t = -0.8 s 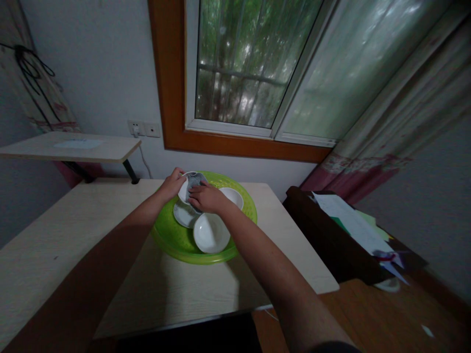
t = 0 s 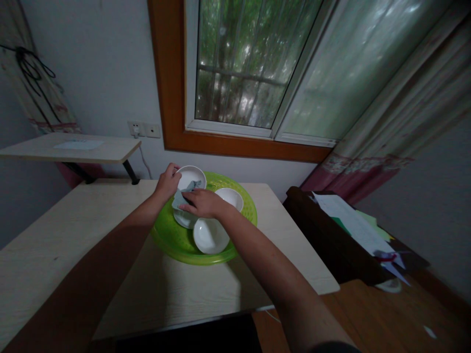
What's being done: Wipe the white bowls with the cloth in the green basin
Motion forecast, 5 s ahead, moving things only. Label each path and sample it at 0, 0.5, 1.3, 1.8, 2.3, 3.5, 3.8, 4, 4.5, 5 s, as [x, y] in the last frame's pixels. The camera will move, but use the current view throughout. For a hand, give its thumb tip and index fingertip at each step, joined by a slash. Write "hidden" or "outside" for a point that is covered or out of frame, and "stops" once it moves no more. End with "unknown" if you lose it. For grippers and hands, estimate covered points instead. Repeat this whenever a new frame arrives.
gray cloth: [184, 196] [201, 179] [186, 194] [196, 185] [183, 199] [185, 200] [183, 198] [188, 191] [188, 196] [187, 189]
left hand: [178, 175]/[181, 170] [181, 175]/[182, 171] [178, 174]/[180, 168] [180, 175]/[183, 170] [179, 174]/[181, 169] [179, 174]/[182, 170] [182, 174]/[186, 172] [184, 176]/[190, 175] stops
right hand: [179, 208]/[182, 198] [189, 197]/[195, 191] [182, 204]/[181, 198] [188, 199]/[192, 195] [181, 210]/[182, 198] [182, 207]/[187, 200] [181, 209]/[181, 196] [182, 208]/[183, 189] [186, 204]/[196, 200] [192, 206]/[182, 191]

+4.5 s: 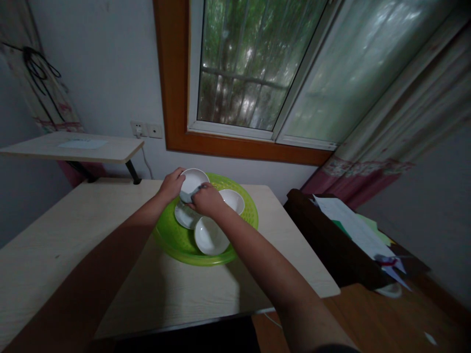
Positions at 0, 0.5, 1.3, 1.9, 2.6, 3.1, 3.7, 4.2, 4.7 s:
right hand: [188, 205]/[197, 200] [194, 207]/[184, 192] [195, 204]/[197, 201] [191, 207]/[189, 185] [193, 201]/[189, 198] [190, 207]/[191, 184] [183, 208]/[189, 200] [192, 192]/[195, 192] [187, 199]/[193, 195]

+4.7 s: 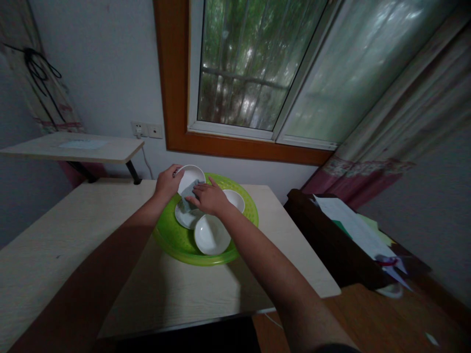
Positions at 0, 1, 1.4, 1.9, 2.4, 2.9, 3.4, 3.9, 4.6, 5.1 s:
right hand: [187, 200]/[193, 195] [199, 195]/[198, 195] [200, 192]/[199, 192] [191, 204]/[193, 194] [182, 209]/[184, 187] [186, 204]/[198, 200] [189, 206]/[184, 189] [186, 203]/[198, 199] [188, 205]/[185, 185] [194, 202]/[191, 198]

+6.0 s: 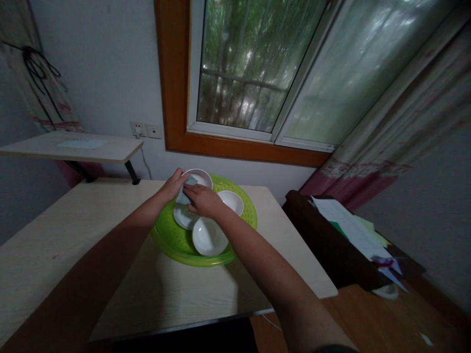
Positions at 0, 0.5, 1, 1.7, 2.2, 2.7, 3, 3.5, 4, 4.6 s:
gray cloth: [185, 190] [191, 190] [187, 198] [191, 191] [187, 200] [185, 198] [188, 195] stops
right hand: [189, 205]/[182, 190] [188, 205]/[196, 186] [189, 207]/[191, 200] [188, 205]/[195, 183] [188, 209]/[191, 202] [188, 208]/[184, 188] [188, 208]/[187, 184] [189, 206]/[191, 179] [190, 207]/[188, 182] [187, 207]/[188, 181]

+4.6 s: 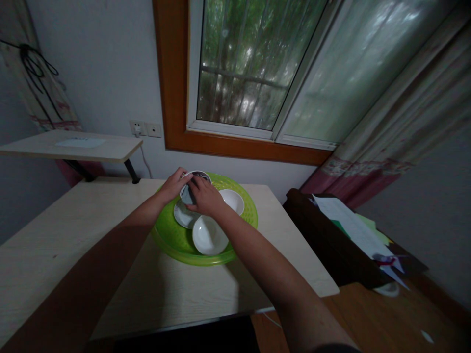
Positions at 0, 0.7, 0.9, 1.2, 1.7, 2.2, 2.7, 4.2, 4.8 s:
right hand: [188, 206]/[188, 180] [188, 205]/[191, 181] [187, 205]/[194, 184] [186, 206]/[194, 195] [191, 206]/[184, 195] [189, 207]/[184, 188] [190, 205]/[189, 181] [188, 206]/[180, 185] [192, 204]/[190, 195]

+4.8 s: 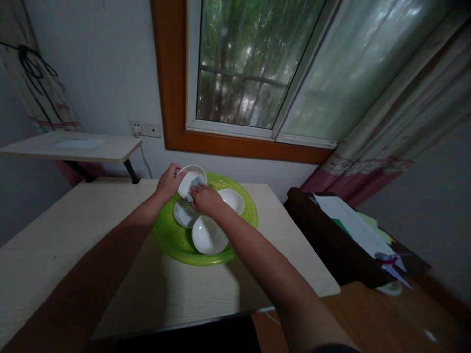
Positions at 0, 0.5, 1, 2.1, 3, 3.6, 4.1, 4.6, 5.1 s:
white bowl: [191, 181] [193, 180] [191, 180] [189, 180] [192, 186] [187, 187] [180, 193] stops
gray cloth: [194, 188] [187, 199] [194, 190] [196, 192] [204, 183] [188, 206] [191, 200] [179, 213] [186, 204]
left hand: [186, 171]/[182, 171] [185, 171]/[183, 171] [183, 169]/[184, 170] [187, 172]/[189, 166] [185, 177]/[186, 173] [178, 178]/[179, 172] [170, 184]/[169, 176] [168, 183]/[167, 177] [169, 182]/[170, 180]
right hand: [192, 203]/[190, 195] [182, 200]/[178, 183] [196, 197]/[191, 193] [194, 191]/[194, 190] [206, 196]/[200, 190] [191, 208]/[181, 201] [196, 216]/[186, 204] [175, 221]/[170, 208] [182, 221]/[184, 204]

